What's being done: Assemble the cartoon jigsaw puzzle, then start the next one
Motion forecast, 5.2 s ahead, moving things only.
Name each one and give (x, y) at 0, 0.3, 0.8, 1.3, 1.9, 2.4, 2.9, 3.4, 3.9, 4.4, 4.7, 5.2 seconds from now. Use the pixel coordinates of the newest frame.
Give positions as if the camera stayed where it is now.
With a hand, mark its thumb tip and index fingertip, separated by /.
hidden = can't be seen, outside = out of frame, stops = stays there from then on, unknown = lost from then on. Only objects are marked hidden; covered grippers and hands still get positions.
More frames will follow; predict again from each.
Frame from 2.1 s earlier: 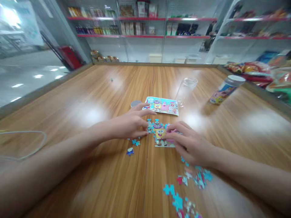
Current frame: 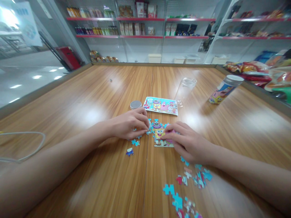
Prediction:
left hand: (146, 132)/(148, 135) (145, 133)/(147, 136) (146, 129)/(150, 131) (152, 134)/(146, 131) (149, 131)/(149, 129) (150, 134)/(154, 135) (149, 134)/(151, 135) (147, 134)/(149, 135) (146, 125)/(146, 128) (146, 125)/(144, 128) (145, 126)/(148, 127) (147, 131)/(154, 129)
right hand: (176, 142)/(162, 139) (176, 141)/(163, 139) (175, 141)/(162, 139) (176, 141)/(162, 139) (175, 141)/(162, 138) (172, 143)/(160, 138) (174, 140)/(166, 138) (182, 123)/(180, 121) (181, 127)/(176, 124) (181, 131)/(180, 129) (181, 124)/(183, 124) (184, 131)/(183, 129)

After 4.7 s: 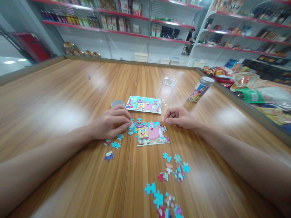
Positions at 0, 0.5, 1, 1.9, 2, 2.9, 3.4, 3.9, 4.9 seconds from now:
pink and white puzzle piece: (169, 168) (169, 168) (168, 168) (166, 132) stops
left hand: (128, 126)/(131, 127) (130, 132)/(138, 128) (128, 134)/(138, 130) (136, 152)/(147, 149) stops
right hand: (164, 122)/(166, 122) (166, 129)/(166, 127) (169, 170)/(171, 167) (168, 133)/(169, 134) (168, 138)/(171, 134) (166, 135)/(163, 134) (165, 134)/(164, 133) (165, 133)/(171, 132) (166, 133)/(177, 139)

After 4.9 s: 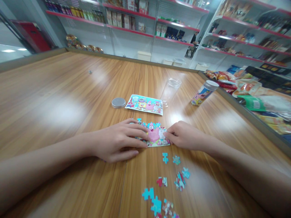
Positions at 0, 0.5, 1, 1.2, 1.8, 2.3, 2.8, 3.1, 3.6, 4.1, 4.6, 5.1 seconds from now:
brown and white puzzle piece: (168, 206) (168, 206) (168, 206) (168, 206) (168, 206) (168, 206) (168, 206) (168, 206) (168, 206) (168, 155) (168, 127) (164, 125)
left hand: (135, 152)/(147, 150) (135, 152)/(147, 151) (135, 151)/(147, 151) (135, 151)/(148, 151) (135, 151)/(147, 151) (136, 150)/(146, 152) (135, 150)/(147, 150) (134, 145)/(148, 145) (125, 129)/(133, 126) (129, 145)/(143, 141) stops
right hand: (166, 136)/(177, 143) (165, 136)/(179, 144) (165, 139)/(179, 144) (165, 138)/(179, 143) (164, 133)/(179, 140) (164, 133)/(179, 140) (165, 135)/(178, 140) (165, 133)/(179, 140) (172, 212)/(170, 200) (168, 202)/(164, 201) (168, 128)/(171, 129) (165, 124)/(167, 126)

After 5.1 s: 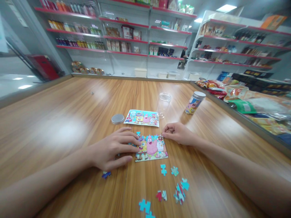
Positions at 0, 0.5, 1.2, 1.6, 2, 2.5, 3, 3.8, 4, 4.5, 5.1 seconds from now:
turquoise edge puzzle piece: (119, 152) (119, 152) (119, 152) (119, 152) (119, 152) (120, 151) (121, 146) (121, 147) (125, 141) (126, 136) (129, 135)
left hand: (129, 158)/(141, 154) (130, 157)/(141, 154) (131, 158)/(142, 155) (118, 133)/(119, 134) (118, 145)/(117, 145) (120, 152)/(122, 149) (121, 150)/(123, 144) (121, 148)/(121, 145) (125, 139)/(123, 139) (125, 139)/(125, 136) (127, 137)/(126, 134)
right hand: (162, 135)/(164, 136) (161, 136)/(164, 137) (168, 137)/(162, 137) stops

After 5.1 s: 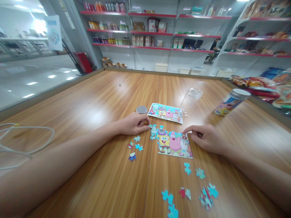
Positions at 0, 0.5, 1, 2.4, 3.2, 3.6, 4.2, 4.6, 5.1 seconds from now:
left hand: (149, 128)/(148, 126) (149, 129)/(150, 127) (149, 129)/(149, 129) (147, 129)/(144, 130) (147, 129)/(143, 131) stops
right hand: (192, 135)/(184, 134) (191, 136)/(184, 134) (191, 136)/(184, 135) (191, 138)/(185, 141) (197, 152)/(189, 159) (196, 151)/(189, 156) (196, 152)/(191, 158) (198, 153)/(192, 158) (199, 153)/(193, 159)

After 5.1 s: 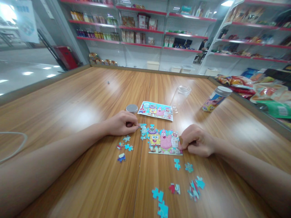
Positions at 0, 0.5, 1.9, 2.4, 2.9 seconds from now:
pale blue patterned puzzle piece: (127, 139) (127, 139) (127, 139) (127, 139) (132, 132)
left hand: (138, 127)/(132, 131) (139, 129)/(134, 132) (135, 117)/(135, 119) (136, 130)/(136, 129) (133, 135)/(136, 130)
right hand: (188, 148)/(183, 154) (187, 147)/(182, 153) (188, 139)/(187, 144) (185, 143)/(179, 148) (186, 142)/(180, 146)

